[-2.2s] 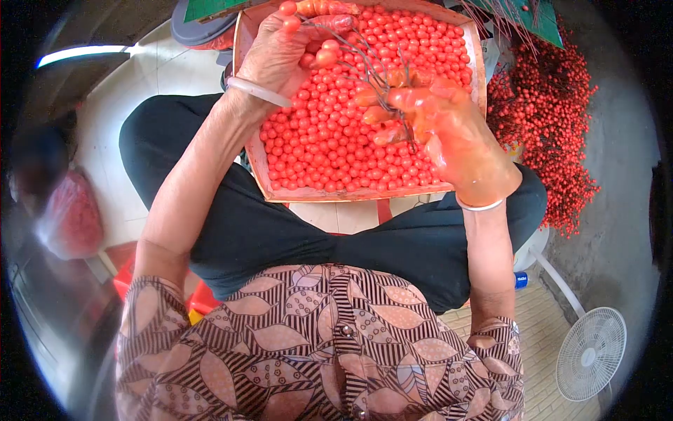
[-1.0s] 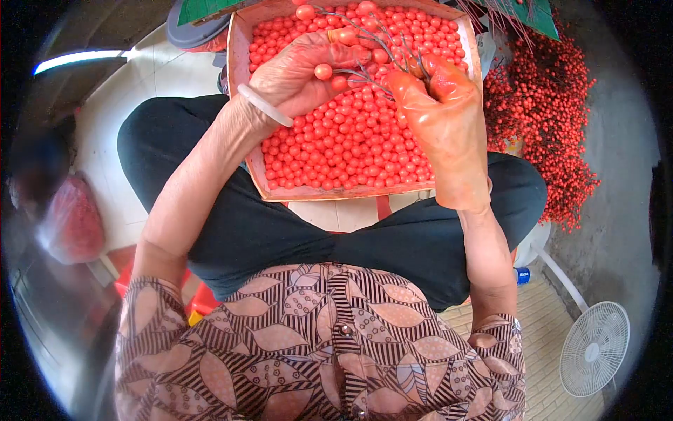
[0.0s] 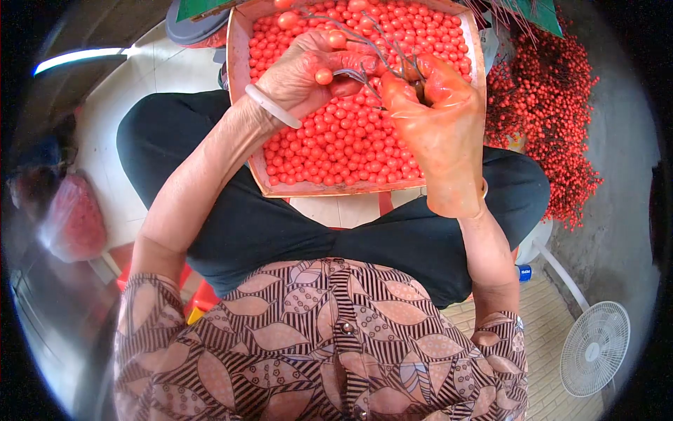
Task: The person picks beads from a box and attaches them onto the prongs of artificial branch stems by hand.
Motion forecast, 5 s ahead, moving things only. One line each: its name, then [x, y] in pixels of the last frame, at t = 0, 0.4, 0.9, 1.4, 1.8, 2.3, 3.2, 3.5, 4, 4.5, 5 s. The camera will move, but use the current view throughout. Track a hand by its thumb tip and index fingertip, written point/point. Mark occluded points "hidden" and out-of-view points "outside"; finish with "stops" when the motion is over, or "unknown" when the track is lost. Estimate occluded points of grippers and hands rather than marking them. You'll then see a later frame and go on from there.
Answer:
artificial branch stem with red beads: [385, 59] [415, 43] [403, 47] [419, 42] [441, 30] [446, 32] [443, 38] [435, 45] [439, 37] [427, 53] [416, 52]
left hand: [348, 55]/[353, 47] [334, 30]/[356, 19] [343, 37]/[360, 27] [356, 47]/[369, 42] [358, 43]/[370, 43] [380, 98]/[392, 86] [374, 61]/[388, 56] [381, 62]/[384, 65] [362, 43]/[375, 33] [356, 55]/[377, 37] [368, 69]/[383, 59]
right hand: [393, 80]/[403, 87] [414, 63]/[416, 70] [424, 56]/[396, 63] [406, 64]/[393, 64] [428, 56]/[418, 48] [429, 60]/[421, 54] [409, 59]/[413, 60] [401, 65]/[403, 63] [415, 56]/[410, 53] [400, 77]/[401, 75] [391, 73]/[394, 76]

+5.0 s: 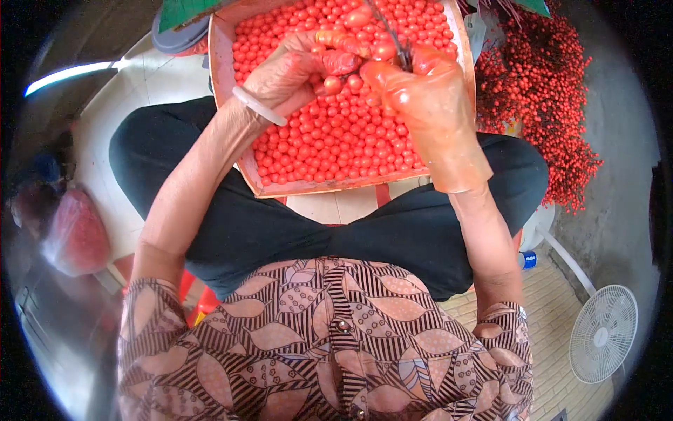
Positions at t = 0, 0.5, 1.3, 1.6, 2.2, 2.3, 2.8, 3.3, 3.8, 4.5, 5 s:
artificial branch stem with red beads: [393, 40] [381, 41] [338, 61] [333, 84] [330, 78] [330, 79] [322, 92] [321, 105] [325, 75] [392, 42] [388, 40]
left hand: [347, 62]/[361, 51] [313, 38]/[326, 26] [302, 21]/[324, 20] [312, 19]/[329, 26] [273, 43]/[320, 36] [278, 40]/[326, 35] [285, 38]/[329, 37] [313, 38]/[331, 33] [318, 28]/[334, 13] [337, 36]/[349, 45] [336, 40]/[356, 40]
right hand: [368, 63]/[372, 66] [414, 34]/[396, 33] [377, 41]/[369, 34] [369, 58]/[366, 57] [369, 62]/[369, 71] [371, 63]/[372, 72] [368, 66]/[366, 82] [363, 72]/[355, 83] [358, 65]/[349, 78] [403, 44]/[370, 62] [408, 44]/[373, 61]

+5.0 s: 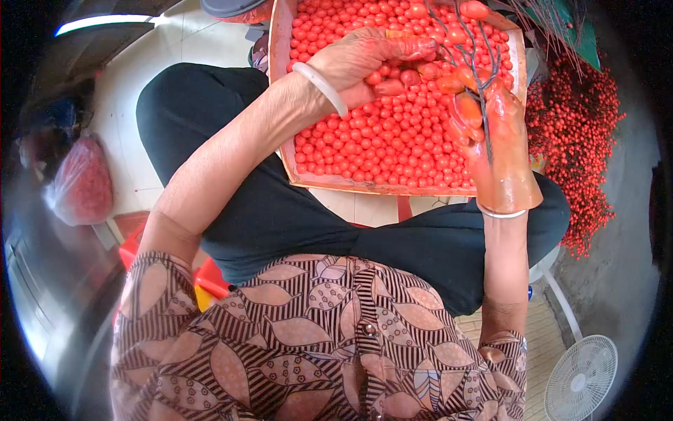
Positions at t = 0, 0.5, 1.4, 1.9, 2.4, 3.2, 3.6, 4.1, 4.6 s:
artificial branch stem with red beads: [471, 63] [463, 67] [455, 55] [446, 45] [471, 44] [451, 51] [447, 54] [450, 44] [457, 42]
left hand: [420, 47]/[435, 51] [427, 55]/[440, 56] [408, 13]/[419, 16] [410, 30]/[420, 28] [412, 33]/[425, 27] [381, 26]/[426, 38] [368, 46]/[428, 56] [394, 47]/[423, 58] [413, 45]/[430, 44]
right hand: [492, 73]/[454, 79] [483, 74]/[445, 85] [469, 79]/[445, 82] [451, 76]/[430, 78] [476, 69]/[446, 73] [459, 81]/[443, 87] [452, 83]/[438, 87] [444, 72]/[435, 79] [458, 66]/[445, 72]

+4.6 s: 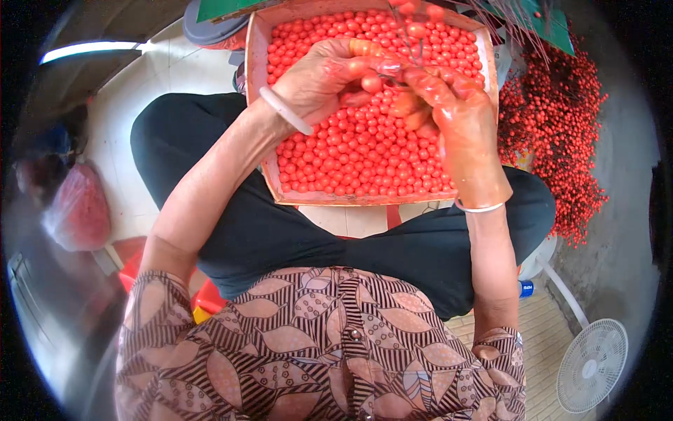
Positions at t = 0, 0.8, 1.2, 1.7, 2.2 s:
artificial branch stem with red beads: [412, 53] [404, 70] [437, 67] [442, 69] [437, 74]
left hand: [367, 63]/[388, 58] [371, 46]/[381, 48] [391, 65]/[400, 69] [368, 59]/[387, 59] [371, 62]/[387, 69]
right hand: [416, 75]/[405, 83] [420, 95]/[388, 86] [424, 81]/[411, 88] [428, 84]/[420, 97] [423, 89]/[416, 99]

